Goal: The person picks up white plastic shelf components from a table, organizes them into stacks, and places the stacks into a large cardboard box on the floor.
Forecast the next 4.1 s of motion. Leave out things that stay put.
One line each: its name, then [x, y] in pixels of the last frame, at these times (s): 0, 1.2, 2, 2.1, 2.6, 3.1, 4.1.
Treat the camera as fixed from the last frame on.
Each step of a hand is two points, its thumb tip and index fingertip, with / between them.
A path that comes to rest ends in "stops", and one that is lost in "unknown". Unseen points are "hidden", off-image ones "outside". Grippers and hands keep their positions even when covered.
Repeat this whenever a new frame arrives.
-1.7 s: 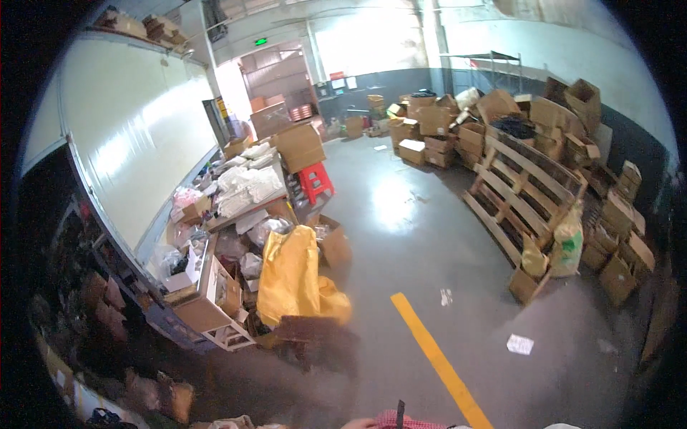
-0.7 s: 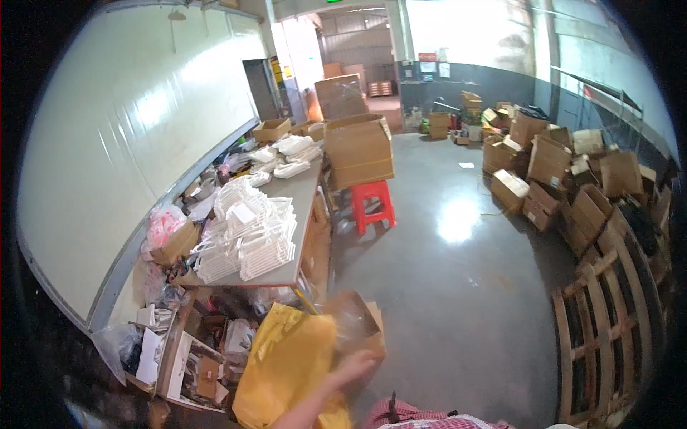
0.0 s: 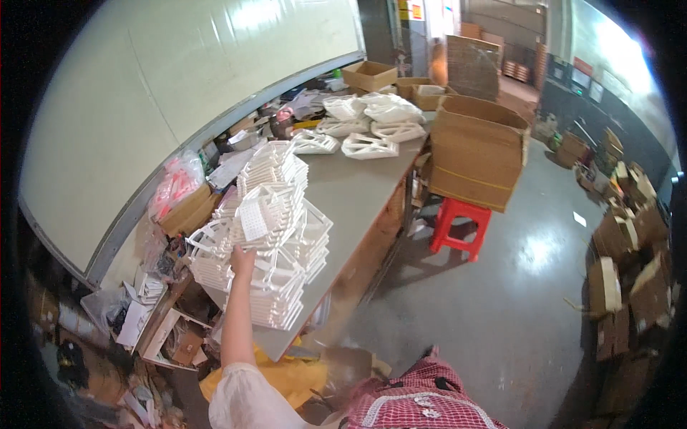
bundle of thin white sheets with paper note: [252, 221] [289, 181] [316, 158] [315, 161] [294, 189] [281, 229] [279, 222]
white fan-shaped plastic frame: [268, 209] [268, 209] [268, 209] [268, 209] [268, 209] [268, 209] [340, 188]
thin translucent liner sheet: hidden hidden hidden hidden [291, 222] [266, 219] [342, 192]
left hand: [253, 251]/[238, 246] [298, 224]/[282, 221] [306, 212]/[302, 212] [302, 214]/[298, 214] [284, 226]/[281, 227] [276, 251]/[279, 253] [272, 251]/[273, 251]
right hand: [463, 403]/[470, 393] [308, 201]/[295, 197] [312, 189]/[313, 190] [312, 191]/[312, 193] [298, 203]/[289, 201] [263, 200]/[262, 201] [333, 187]/[346, 182]

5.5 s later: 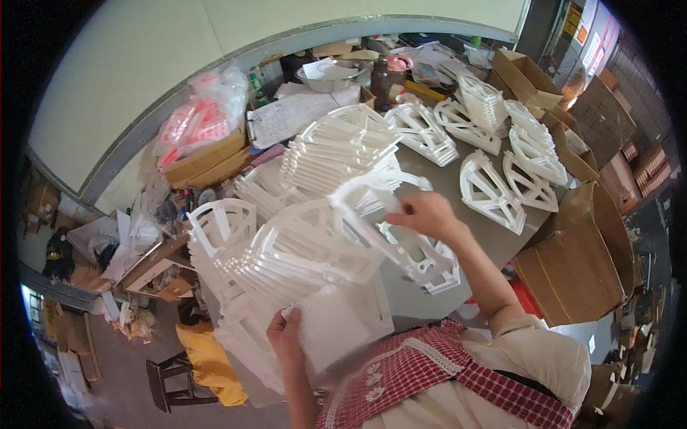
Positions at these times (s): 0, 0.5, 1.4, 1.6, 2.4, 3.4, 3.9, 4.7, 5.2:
bundle of thin white sheets with paper note: [330, 327] [345, 317] [328, 325] [333, 318] [332, 316] [344, 318] [334, 323] [328, 317] [341, 317]
white fan-shaped plastic frame: [386, 220] [422, 251] [416, 263] [416, 263] [416, 263] hidden hidden hidden hidden
white fan-shaped plastic frame: [317, 241] [317, 241] [317, 241] [317, 241] [316, 241] [423, 254] [423, 254] [423, 254] hidden
white fan-shaped plastic frame: hidden hidden hidden hidden hidden [309, 242] [309, 242] [305, 246] [427, 243]
thin translucent liner sheet: hidden hidden [329, 312] [315, 253] [316, 251] hidden hidden hidden hidden
thin translucent liner sheet: hidden hidden hidden hidden hidden hidden [324, 304] [308, 257] [421, 252]
left hand: [296, 311]/[298, 307] [312, 295]/[312, 296] [295, 302]/[299, 301] [299, 301]/[303, 299] [298, 301]/[302, 300] [305, 300]/[307, 305] [295, 305]/[297, 306] [293, 305]/[297, 305] [293, 307]/[304, 306]
right hand: [389, 221]/[411, 219] [404, 243]/[416, 235] [333, 281]/[326, 275] [316, 226]/[316, 224] [307, 225]/[318, 219] [380, 253]/[386, 243] [341, 276]/[331, 273] [304, 245]/[303, 224] [430, 236]/[434, 212]

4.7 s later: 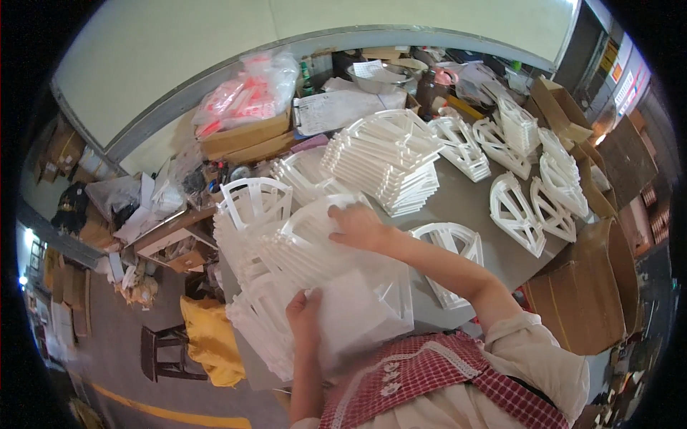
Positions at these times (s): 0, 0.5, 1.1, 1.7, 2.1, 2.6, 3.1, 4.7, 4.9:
bundle of thin white sheets with paper note: [350, 309] [364, 310] [374, 318] [359, 310] [360, 312] [355, 318] [359, 316] [376, 312] [368, 315]
white fan-shaped plastic frame: [338, 236] [452, 253] [449, 262] [449, 262] [449, 262] hidden hidden hidden hidden
white fan-shaped plastic frame: hidden [335, 240] [335, 240] [335, 240] [332, 243] [457, 250] [451, 260] hidden hidden
thin translucent liner sheet: [338, 247] [445, 260] hidden hidden hidden hidden hidden hidden hidden
thin translucent liner sheet: hidden hidden [361, 302] [332, 254] [334, 254] [448, 260] hidden hidden hidden
thin translucent liner sheet: hidden hidden hidden hidden hidden hidden hidden [334, 272] [316, 259]
left hand: [317, 292]/[321, 292] [318, 293]/[328, 294] [338, 293]/[341, 293] [321, 292]/[328, 293] [324, 292]/[330, 293] [317, 296]/[324, 302] [317, 297]/[323, 297] [338, 284]/[343, 282] [328, 282]/[336, 283]
right hand: [337, 235]/[339, 214] [457, 246]/[464, 224] [374, 285]/[368, 275] [336, 231]/[337, 228] [333, 240]/[350, 231] [454, 247]/[469, 241] [341, 239]/[337, 236] [370, 272]/[359, 261] [356, 273]/[349, 264]

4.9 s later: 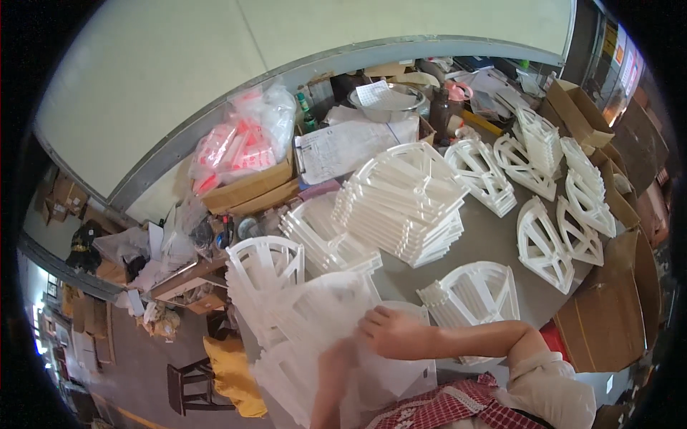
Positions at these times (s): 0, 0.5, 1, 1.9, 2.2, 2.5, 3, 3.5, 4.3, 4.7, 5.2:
bundle of thin white sheets with paper note: [392, 375] [397, 361] [400, 362] [402, 361] [392, 378] [381, 365] [378, 368] [378, 365] [380, 364] [346, 363] [350, 358]
white fan-shaped plastic frame: [331, 309] [331, 309] [331, 309] [327, 308] [343, 293] [461, 285] [492, 295] [483, 299] stops
white fan-shaped plastic frame: hidden hidden hidden hidden hidden [328, 310] [328, 310] [328, 310] [322, 312] [336, 231] [350, 236]
thin translucent liner sheet: [335, 332] [329, 316] [337, 321] [330, 326] [349, 311] [459, 301] [476, 306] hidden hidden hidden hidden
thin translucent liner sheet: hidden hidden hidden hidden hidden hidden hidden [363, 334] [329, 328] [338, 266] [347, 271]
left hand: [350, 346]/[358, 344] [361, 353]/[361, 349] [365, 354]/[366, 348] [365, 354]/[368, 349] [335, 369]/[343, 369] [339, 357]/[343, 354] [337, 357]/[342, 355] [339, 357]/[342, 354] [339, 361]/[342, 359] [299, 364]/[308, 366] [308, 360]/[315, 360]
right hand: [378, 344]/[370, 335] [360, 302]/[361, 297] [358, 290]/[359, 285] [337, 320]/[356, 309] [355, 305]/[377, 296] [468, 290]/[485, 287] [496, 297]/[511, 293] [374, 306]/[369, 299] [326, 322]/[341, 307] [332, 239]/[352, 243] [346, 239]/[367, 245]

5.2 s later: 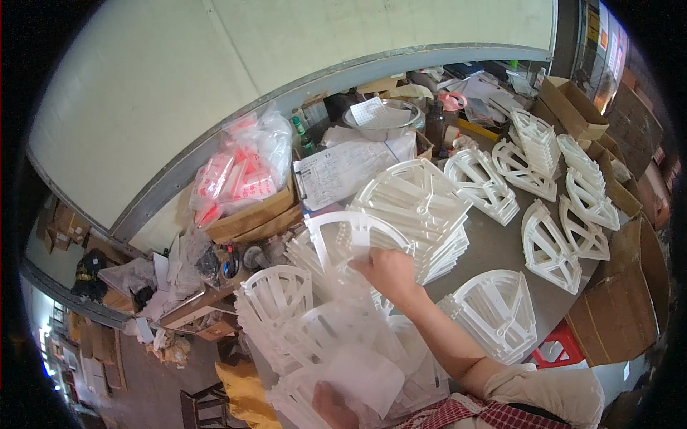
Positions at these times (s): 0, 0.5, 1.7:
bundle of thin white sheets with paper note: [365, 379] [363, 378] [408, 386]
white fan-shaped plastic frame: [356, 260] [357, 261] [489, 311]
thin translucent liner sheet: [356, 295] [357, 294] [478, 325]
left hand: [323, 383]/[330, 383] [325, 383]/[332, 385] [368, 386]/[370, 382]
right hand: [353, 264]/[374, 267] [353, 267]/[375, 270] [482, 307]/[496, 294]

